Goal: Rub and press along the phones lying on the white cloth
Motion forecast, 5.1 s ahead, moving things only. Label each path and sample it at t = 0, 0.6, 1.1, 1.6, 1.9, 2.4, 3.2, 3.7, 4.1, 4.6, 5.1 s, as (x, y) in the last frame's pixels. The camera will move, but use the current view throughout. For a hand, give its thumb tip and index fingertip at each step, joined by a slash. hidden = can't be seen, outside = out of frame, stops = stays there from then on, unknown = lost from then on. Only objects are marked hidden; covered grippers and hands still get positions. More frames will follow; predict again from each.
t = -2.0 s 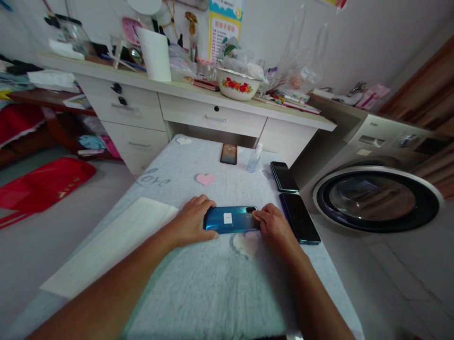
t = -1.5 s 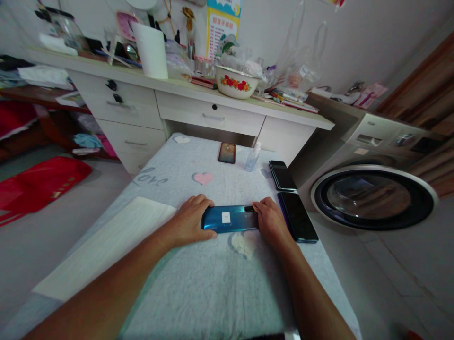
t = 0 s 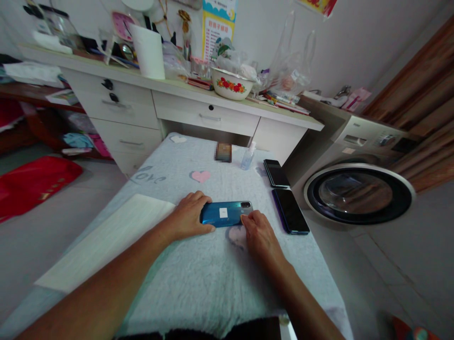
blue smartphone with white sticker: (227, 213) (228, 214) (225, 214) (225, 214) (227, 214) (220, 213) (235, 212) (219, 214) (225, 214) (212, 217) (237, 211)
small cleaning wipe: (243, 219) (250, 212) hidden hidden hidden hidden hidden hidden hidden hidden hidden
left hand: (213, 228)/(213, 207) (212, 232)/(213, 205) (207, 231)/(208, 205) (206, 231)/(205, 206) (207, 232)/(205, 207) (208, 231)/(206, 205) (207, 231)/(206, 204) (208, 232)/(206, 204) (207, 232)/(206, 205) (208, 232)/(207, 207) (205, 236)/(207, 206)
right hand: (246, 223)/(240, 225) (254, 214)/(249, 219) (230, 215)/(227, 216) (232, 207)/(227, 209) (242, 203)/(237, 208) (225, 204)/(220, 207) (207, 216)/(203, 214) (222, 207)/(214, 206) (233, 207)/(225, 207) (213, 213)/(208, 212) (209, 218)/(200, 220)

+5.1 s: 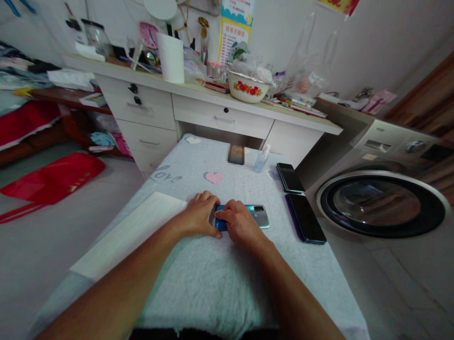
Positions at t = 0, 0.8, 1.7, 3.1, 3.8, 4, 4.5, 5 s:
blue smartphone with white sticker: (251, 214) (252, 215) (242, 212) stops
small cleaning wipe: hidden (220, 209) (223, 226) stops
right hand: (223, 219)/(215, 220) (226, 214)/(216, 213) (229, 231)/(219, 232) (232, 231)/(221, 233) (230, 229)/(220, 230) (226, 230)/(218, 234) (232, 228)/(221, 230) (232, 231)/(219, 235)

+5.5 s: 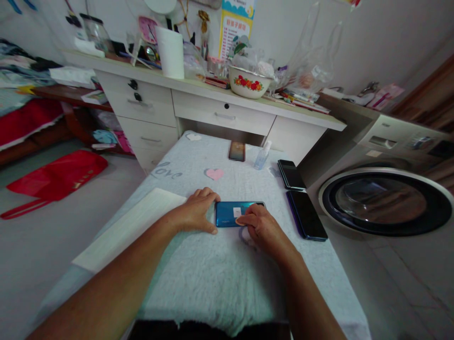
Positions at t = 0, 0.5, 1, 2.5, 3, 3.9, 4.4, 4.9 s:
blue smartphone with white sticker: (240, 213) (238, 211) (241, 209) (239, 211) (238, 214) (248, 210) (241, 214) (240, 213)
small cleaning wipe: (239, 221) (231, 219) (227, 226) (233, 218) (240, 211) (223, 212) (249, 206) (245, 206)
right hand: (247, 222)/(237, 224) (237, 223)/(230, 227) (235, 228)/(225, 233) (236, 221)/(231, 226) (244, 213)/(238, 217) (226, 217)/(222, 219) (252, 206)/(246, 211) (249, 207)/(244, 211)

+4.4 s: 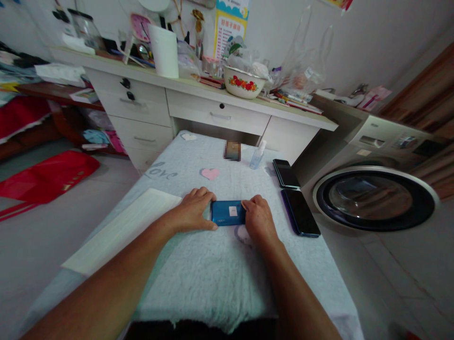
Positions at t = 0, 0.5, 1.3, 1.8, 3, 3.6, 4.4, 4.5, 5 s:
blue smartphone with white sticker: (236, 212) (236, 212) (245, 210) (246, 210) (244, 208) (236, 208) (236, 213) stops
small cleaning wipe: (244, 205) (241, 205) (218, 213) (219, 212) (220, 215) (224, 214) (239, 207) (240, 208) (246, 210)
right hand: (247, 205)/(241, 210) (245, 206)/(239, 210) (223, 219)/(218, 222) (222, 217)/(218, 220) (226, 219)/(219, 222) (229, 217)/(222, 218) (242, 208)/(236, 211) (244, 209)/(237, 210) (248, 211)/(242, 214)

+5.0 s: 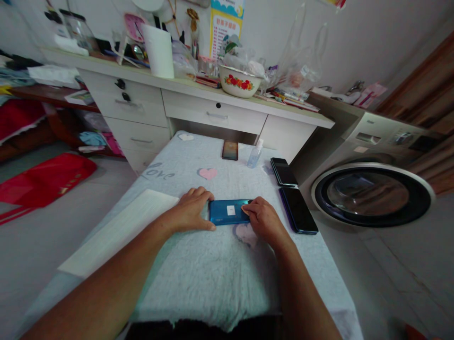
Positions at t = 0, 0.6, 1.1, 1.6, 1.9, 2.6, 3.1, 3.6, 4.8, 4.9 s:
blue smartphone with white sticker: (235, 212) (235, 211) (235, 211) (235, 211) (235, 210) (237, 202) (238, 196) (237, 199) stops
small cleaning wipe: (244, 209) (245, 214) (252, 207) (245, 207) (251, 203) (262, 192) stops
left hand: (212, 228)/(213, 204) (213, 228)/(214, 204) (213, 228)/(214, 204) (214, 226)/(220, 207) (215, 224)/(220, 210) (219, 207)/(222, 205) (220, 199)/(223, 202) (217, 195)/(219, 202) (210, 196)/(217, 197) (210, 196)/(217, 197)
right hand: (246, 210)/(240, 212) (248, 214)/(241, 215) (255, 207)/(248, 207) (248, 209)/(242, 209) (254, 203)/(248, 203) (266, 194)/(261, 191) stops

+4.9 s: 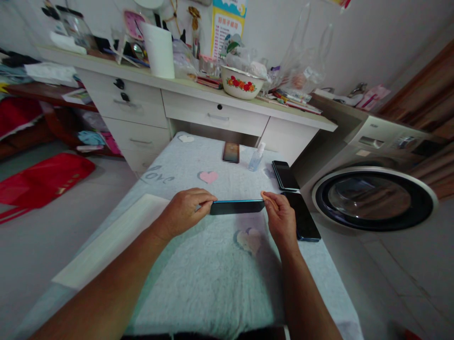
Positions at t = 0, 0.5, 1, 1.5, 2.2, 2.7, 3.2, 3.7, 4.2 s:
blue smartphone with white sticker: (237, 206) (237, 206) (237, 207) (229, 207) (231, 208) (255, 205) (254, 206) (239, 207) (238, 206)
small cleaning wipe: (262, 195) (262, 195) (255, 197) (229, 201) (232, 202) (225, 203) (219, 204) (251, 198) (258, 197)
left hand: (210, 203)/(218, 203) (212, 204)/(219, 203) (215, 207)/(219, 207) (219, 209)/(222, 208) (223, 211)/(226, 210) (224, 210)/(224, 209) (224, 211)/(223, 211) (219, 208)/(220, 207) (217, 207)/(219, 206)
right hand: (267, 200)/(263, 195) (267, 199)/(262, 195) (260, 204)/(253, 195) (235, 209)/(227, 198) (240, 211)/(230, 201) (234, 212)/(224, 201) (229, 214)/(217, 203) (258, 207)/(249, 196) (265, 205)/(256, 194)

